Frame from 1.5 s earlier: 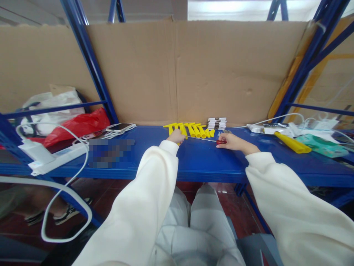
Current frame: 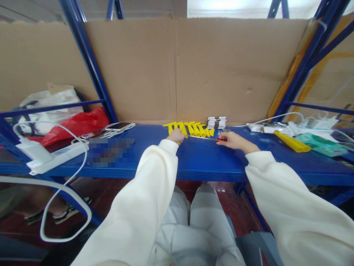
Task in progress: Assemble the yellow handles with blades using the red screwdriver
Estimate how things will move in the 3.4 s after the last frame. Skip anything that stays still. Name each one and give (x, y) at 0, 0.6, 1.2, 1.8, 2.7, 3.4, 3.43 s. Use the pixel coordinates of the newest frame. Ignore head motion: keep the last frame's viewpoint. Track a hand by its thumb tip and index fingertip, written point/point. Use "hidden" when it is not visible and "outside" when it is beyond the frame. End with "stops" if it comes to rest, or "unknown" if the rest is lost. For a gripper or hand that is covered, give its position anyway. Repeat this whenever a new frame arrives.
red screwdriver: (213, 139) (214, 139) (213, 140) (214, 139) (222, 140) stops
yellow scraper handle: (180, 134) (180, 135) (180, 134) (180, 135) (180, 132) (182, 127) (182, 126)
left hand: (184, 137)/(185, 139) (183, 137)/(185, 139) (183, 137)/(184, 140) (183, 137)/(184, 140) (183, 137)/(185, 140) (187, 132)/(189, 122) (187, 132)/(190, 122)
right hand: (216, 142)/(220, 142) (217, 143)/(221, 142) (216, 143)/(219, 142) (215, 143)/(220, 144) (225, 143)/(226, 144) (224, 141)/(223, 140) (224, 141)/(223, 140)

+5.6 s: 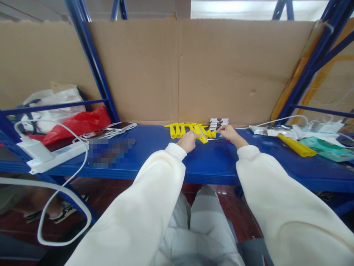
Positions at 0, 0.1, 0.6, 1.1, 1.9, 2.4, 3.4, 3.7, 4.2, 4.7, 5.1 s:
yellow scraper handle: (199, 137) (200, 138) (201, 138) (201, 138) (200, 136) (200, 134) (189, 137) (192, 143) (193, 145) stops
small metal blade: (216, 131) (211, 132) (201, 136) (201, 136) (203, 133) (205, 131) hidden hidden hidden hidden hidden
left hand: (193, 139)/(200, 136) (193, 139)/(200, 136) (193, 139)/(202, 137) (193, 139)/(202, 137) (193, 138)/(201, 135) (192, 141)/(203, 133) (195, 132)/(191, 115) (202, 137)/(198, 122) (202, 140)/(200, 127) stops
right hand: (216, 132)/(216, 133) (211, 131)/(211, 133) (201, 137)/(203, 139) (200, 137)/(202, 139) (201, 136)/(204, 136) (203, 138)/(207, 138) (229, 134)/(226, 135) (229, 136)/(225, 137) (228, 136)/(224, 137) (220, 136)/(223, 137) (221, 139)/(224, 141)

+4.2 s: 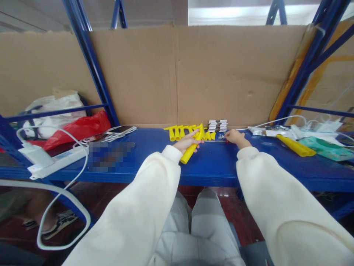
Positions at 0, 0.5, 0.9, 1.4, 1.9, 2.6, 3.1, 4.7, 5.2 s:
left hand: (201, 142)/(199, 129) (201, 142)/(199, 129) (202, 144)/(198, 131) (200, 145)/(197, 132) (200, 144)/(200, 133) (202, 144)/(201, 133) (203, 144)/(202, 131) (196, 138)/(190, 125) (195, 137)/(189, 125)
right hand: (227, 137)/(223, 138) (219, 138)/(222, 139) (220, 140)/(223, 142) (218, 135)/(220, 137) (203, 132)/(205, 134) stops

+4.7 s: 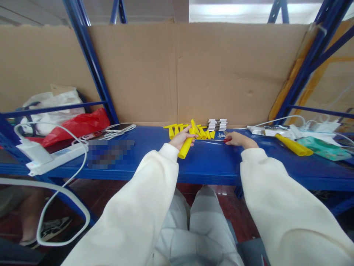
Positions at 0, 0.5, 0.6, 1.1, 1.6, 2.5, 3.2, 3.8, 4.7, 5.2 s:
left hand: (195, 137)/(190, 124) (194, 135)/(188, 123) (194, 135)/(188, 123) (193, 135)/(187, 124) (193, 134)/(185, 125) (190, 139)/(186, 129) (192, 137)/(187, 129) (190, 140)/(186, 129) stops

